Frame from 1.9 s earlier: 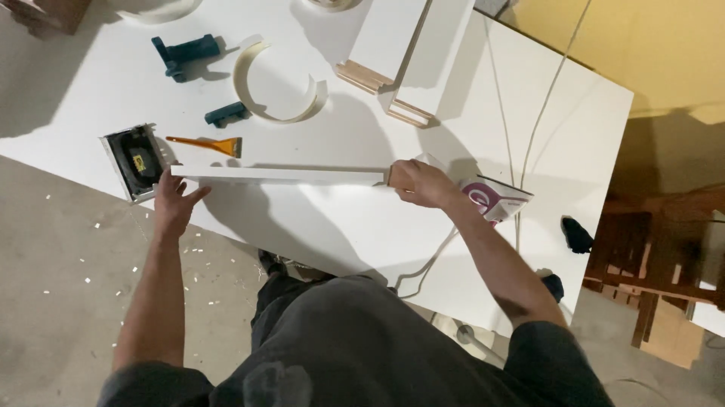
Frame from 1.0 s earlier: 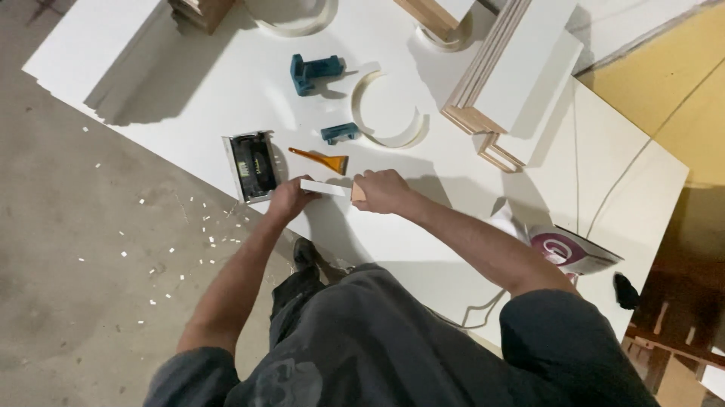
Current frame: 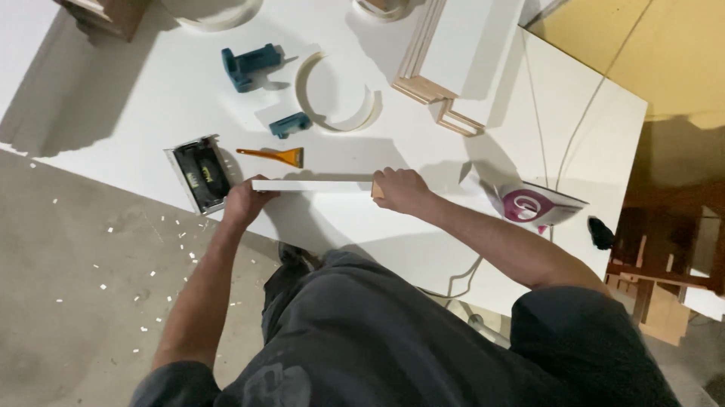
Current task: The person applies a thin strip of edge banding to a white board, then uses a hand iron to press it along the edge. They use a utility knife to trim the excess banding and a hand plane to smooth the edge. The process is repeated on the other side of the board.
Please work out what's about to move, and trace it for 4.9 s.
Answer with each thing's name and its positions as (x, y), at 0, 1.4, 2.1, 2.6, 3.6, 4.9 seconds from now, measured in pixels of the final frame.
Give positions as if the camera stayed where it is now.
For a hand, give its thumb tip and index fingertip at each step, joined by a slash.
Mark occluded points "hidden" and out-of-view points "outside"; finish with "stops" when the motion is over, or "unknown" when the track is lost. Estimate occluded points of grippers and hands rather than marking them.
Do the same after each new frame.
long white board: (357, 187) (370, 202) (365, 196) (360, 188) (366, 187) (357, 189)
small wooden block: (378, 189) (312, 188) (321, 188) (458, 192) (451, 202) (445, 206)
large teal end cutter: (249, 64) (249, 64) (249, 64) (249, 64) (305, 61) (439, 164)
left hand: (278, 194)/(267, 186) (281, 196)/(272, 184) (280, 196)/(272, 185) (279, 193)/(268, 185) (292, 82)/(287, 75) (446, 180)/(425, 170)
right hand: (377, 199)/(381, 178) (309, 197)/(312, 175) (315, 196)/(316, 174) (453, 203)/(457, 184) (467, 186)/(462, 186) (421, 201)/(426, 191)

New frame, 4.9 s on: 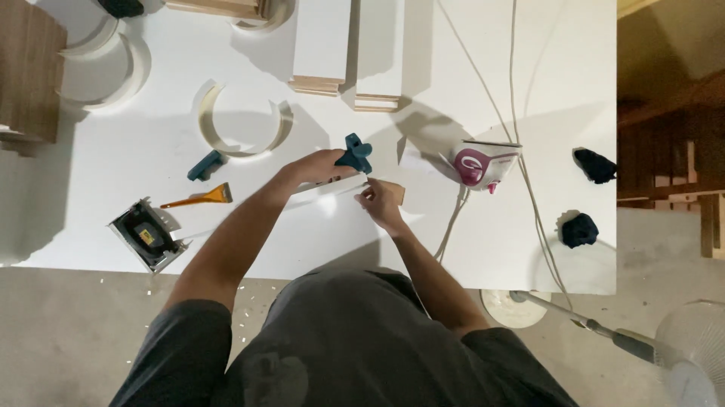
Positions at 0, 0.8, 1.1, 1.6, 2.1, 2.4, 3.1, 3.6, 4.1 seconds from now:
long white board: (294, 203) (273, 211) (274, 212) (273, 209) (268, 216) (275, 212) (275, 212) (253, 219) (257, 214)
large teal end cutter: (355, 155) (362, 177) (361, 176) (362, 177) (387, 185) (261, 276) (134, 295) (140, 267) (136, 244)
left hand: (357, 171)/(344, 165) (351, 189)/(346, 172) (351, 189)/(347, 170) (347, 193)/(343, 157) (322, 206)/(312, 176) (251, 282)/(258, 289) (173, 293)/(184, 287) (164, 265)/(178, 256) (163, 243)/(177, 241)
right hand: (358, 196)/(363, 184) (364, 186)/(364, 196) (364, 170)/(365, 176) (362, 168)/(372, 169) (394, 192)/(368, 179) (281, 261)/(289, 259) (200, 303)/(182, 277) (199, 264)/(177, 230) (190, 238)/(192, 223)

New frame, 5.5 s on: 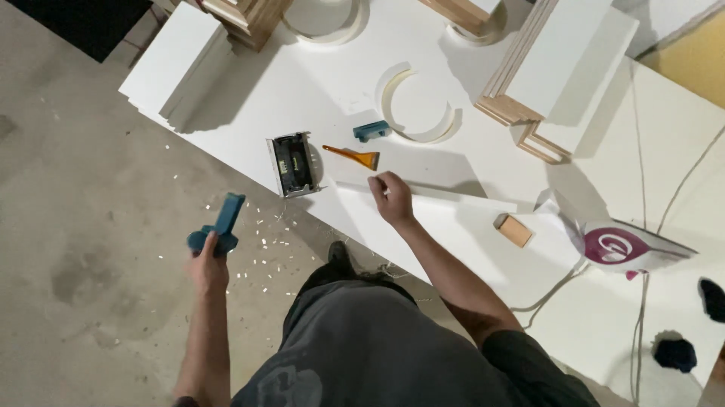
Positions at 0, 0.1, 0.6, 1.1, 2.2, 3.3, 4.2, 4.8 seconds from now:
long white board: (426, 197) (425, 199) (420, 205) (402, 255) (414, 262) (398, 257) (413, 265) (411, 265)
large teal end cutter: (220, 228) (235, 204) (328, 70) (338, 64) (332, 61) stops
small teal edge trimmer: (372, 130) (372, 130) (372, 130) (372, 130) (365, 247) (320, 242) (448, 312) (379, 307)
left hand: (209, 233)/(194, 233) (233, 208)/(209, 206) (328, 85)/(314, 46) (334, 85)/(326, 40) (346, 247)/(378, 243) (413, 272)/(442, 263) stops
right hand: (369, 180)/(372, 185) (392, 192)/(390, 202) (434, 200)/(433, 217) (411, 266)/(408, 273) (361, 249)/(384, 260) (325, 244)/(334, 251) (460, 315)/(461, 315) (381, 307)/(390, 307)

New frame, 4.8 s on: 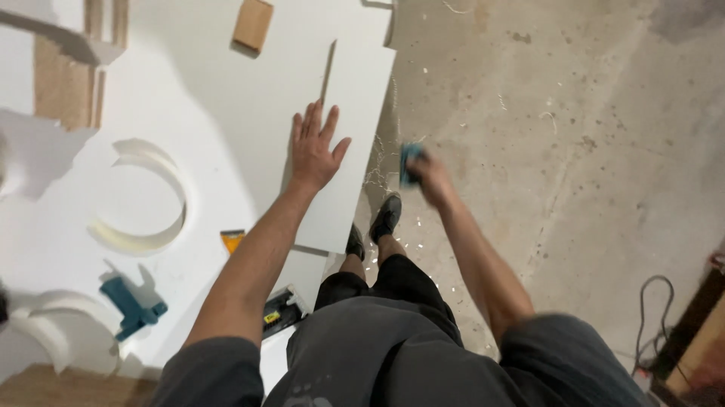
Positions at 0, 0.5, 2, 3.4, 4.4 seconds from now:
long white board: (348, 147) (343, 165) (342, 155) (343, 143) (342, 154)
small teal edge trimmer: (410, 165) (252, 230) (240, 217) stops
black hand sander: (280, 313) (280, 313) (376, 155) (379, 122) (369, 181)
left hand: (350, 138)/(336, 105) (349, 134)/(334, 105) (341, 132)/(334, 106) (336, 131)/(337, 108) (334, 128)/(333, 104)
right hand: (409, 163)/(407, 149) (263, 281)/(266, 284) (395, 149)/(385, 150) (395, 107)/(386, 119) (378, 185)/(378, 188)

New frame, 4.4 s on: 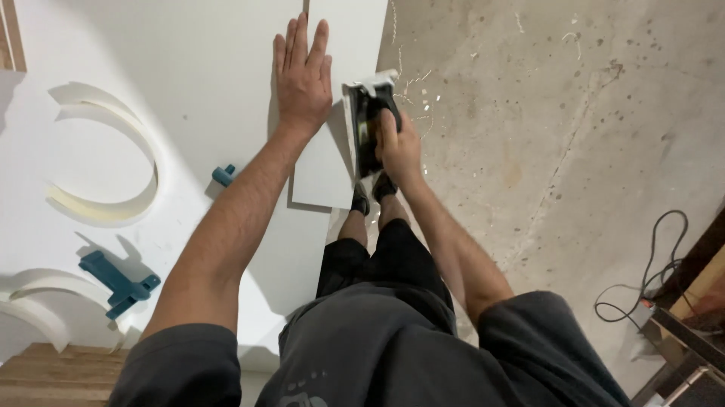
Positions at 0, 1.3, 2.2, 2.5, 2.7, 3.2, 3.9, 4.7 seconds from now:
long white board: (338, 90) (334, 108) (335, 115) (335, 118) (336, 117) (336, 110) (341, 85) (339, 74)
black hand sander: (373, 124) (294, 271) (281, 265) stops
yellow scraper: hidden hidden (334, 267) (336, 265) (337, 264) (341, 239) (372, 102) outside
right hand: (384, 129)/(383, 133) (275, 301)/(287, 285) (340, 247)/(332, 249) (342, 242)/(333, 241) (341, 240)/(334, 240) (344, 207)/(337, 214) (367, 79)/(360, 87) outside

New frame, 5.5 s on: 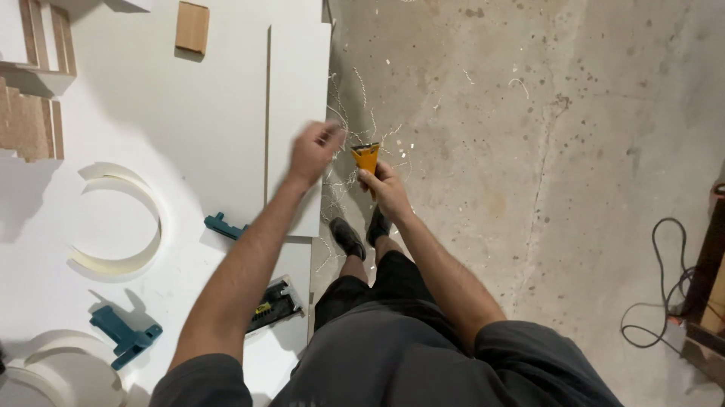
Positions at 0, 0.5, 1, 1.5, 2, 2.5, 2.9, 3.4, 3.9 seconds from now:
long white board: (297, 127) (297, 127) (297, 127) (305, 142) (303, 145) (305, 146) (303, 138) stops
black hand sander: (272, 305) (272, 305) (272, 305) (290, 306) (320, 291) (370, 212) (341, 192) (343, 226) (337, 236)
yellow scraper: (367, 165) (421, 187) (380, 238) (208, 287) stops
left hand: (343, 139)/(336, 127) (424, 136)/(411, 114) (342, 101)/(336, 70) (306, 118)/(284, 87) (307, 113)/(283, 84) (303, 118)/(283, 89) (297, 117)/(282, 91) (290, 115)/(283, 91) (287, 118)/(281, 94)
right hand: (359, 171)/(360, 165) (393, 190)/(393, 188) (367, 247)/(364, 229) (251, 290)/(240, 285) (323, 286)/(318, 271) (374, 216)/(371, 222) (351, 166)/(345, 186) (344, 196)/(343, 210) (332, 201)/(333, 216)

